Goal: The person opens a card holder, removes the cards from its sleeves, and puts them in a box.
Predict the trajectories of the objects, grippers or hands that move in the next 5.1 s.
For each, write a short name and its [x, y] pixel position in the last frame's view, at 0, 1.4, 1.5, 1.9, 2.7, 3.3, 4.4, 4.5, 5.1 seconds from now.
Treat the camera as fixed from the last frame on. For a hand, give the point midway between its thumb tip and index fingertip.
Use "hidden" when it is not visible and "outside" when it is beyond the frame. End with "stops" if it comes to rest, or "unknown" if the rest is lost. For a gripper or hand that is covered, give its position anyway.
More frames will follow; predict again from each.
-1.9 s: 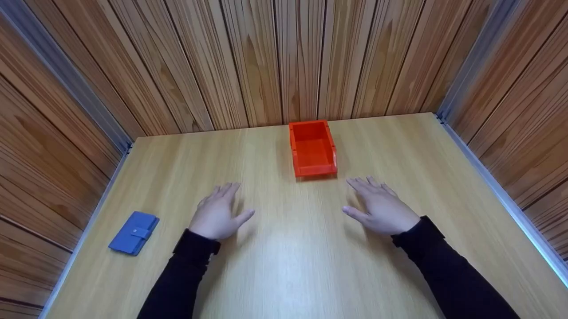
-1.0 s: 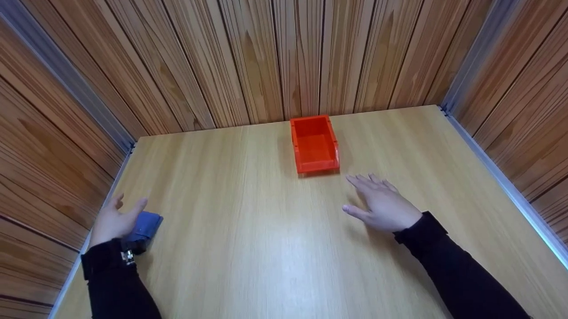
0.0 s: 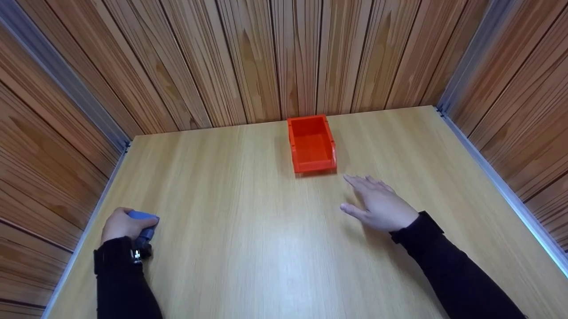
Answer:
blue card holder: [144, 225] [283, 223] [286, 224] [284, 212] [288, 214] [291, 211] stops
left hand: [146, 215] [289, 209] [291, 208] [289, 194] [293, 197] [295, 196] [296, 201] stops

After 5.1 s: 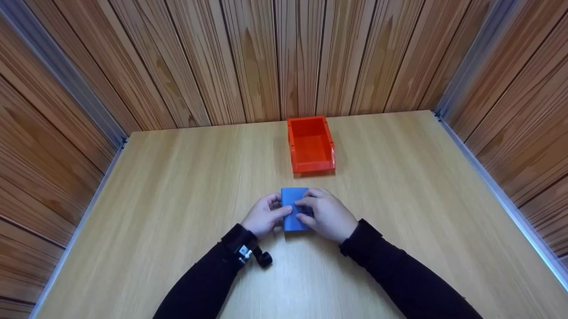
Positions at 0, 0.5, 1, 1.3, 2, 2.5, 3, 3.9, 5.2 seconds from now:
left hand: [296, 204] [297, 207] [298, 207] [296, 205] [296, 203] [295, 203] [296, 193] [314, 228] [270, 198]
right hand: [300, 211] [306, 214] [311, 213] [318, 207] [314, 200] [312, 204] [313, 205] [312, 206] [318, 205]

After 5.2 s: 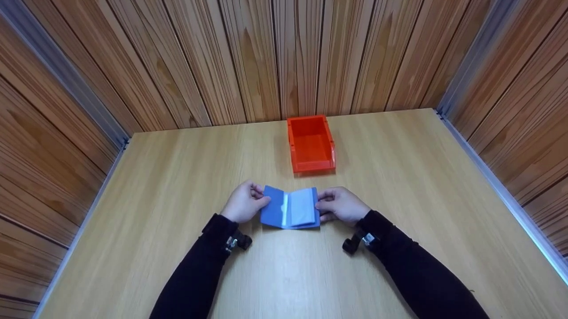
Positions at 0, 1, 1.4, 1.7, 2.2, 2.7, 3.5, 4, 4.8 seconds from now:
right hand: [319, 204] [319, 205] [321, 203] [328, 181] [296, 206] [302, 207] [303, 195] [290, 196] [287, 221]

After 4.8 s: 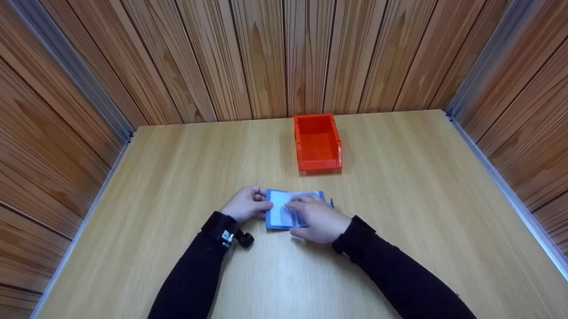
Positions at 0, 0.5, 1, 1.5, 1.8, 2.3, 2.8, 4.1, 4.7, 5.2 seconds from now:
right hand: [291, 220] [310, 209] [311, 209] [310, 209] [308, 196] [290, 207] [288, 227] [295, 200] [298, 199] [298, 203]

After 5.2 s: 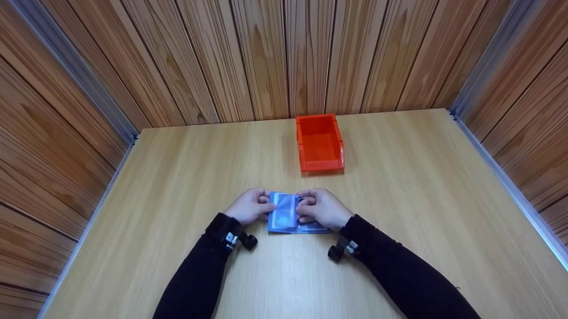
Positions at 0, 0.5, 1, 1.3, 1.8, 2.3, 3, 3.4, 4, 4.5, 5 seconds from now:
dark blue card: [286, 211] [287, 211] [293, 210] [306, 204] [310, 197] [316, 168] [315, 144] [312, 149] [312, 154] stops
right hand: [301, 204] [301, 205] [306, 203] [316, 195] [321, 190] [331, 162] [323, 135] [322, 142] [318, 143] [317, 145] [314, 194]

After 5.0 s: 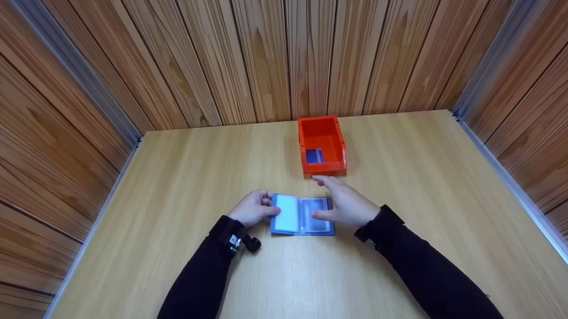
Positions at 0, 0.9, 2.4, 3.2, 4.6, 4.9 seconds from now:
right hand: [315, 196] [317, 213] [316, 214] [313, 210] [293, 241] [292, 241]

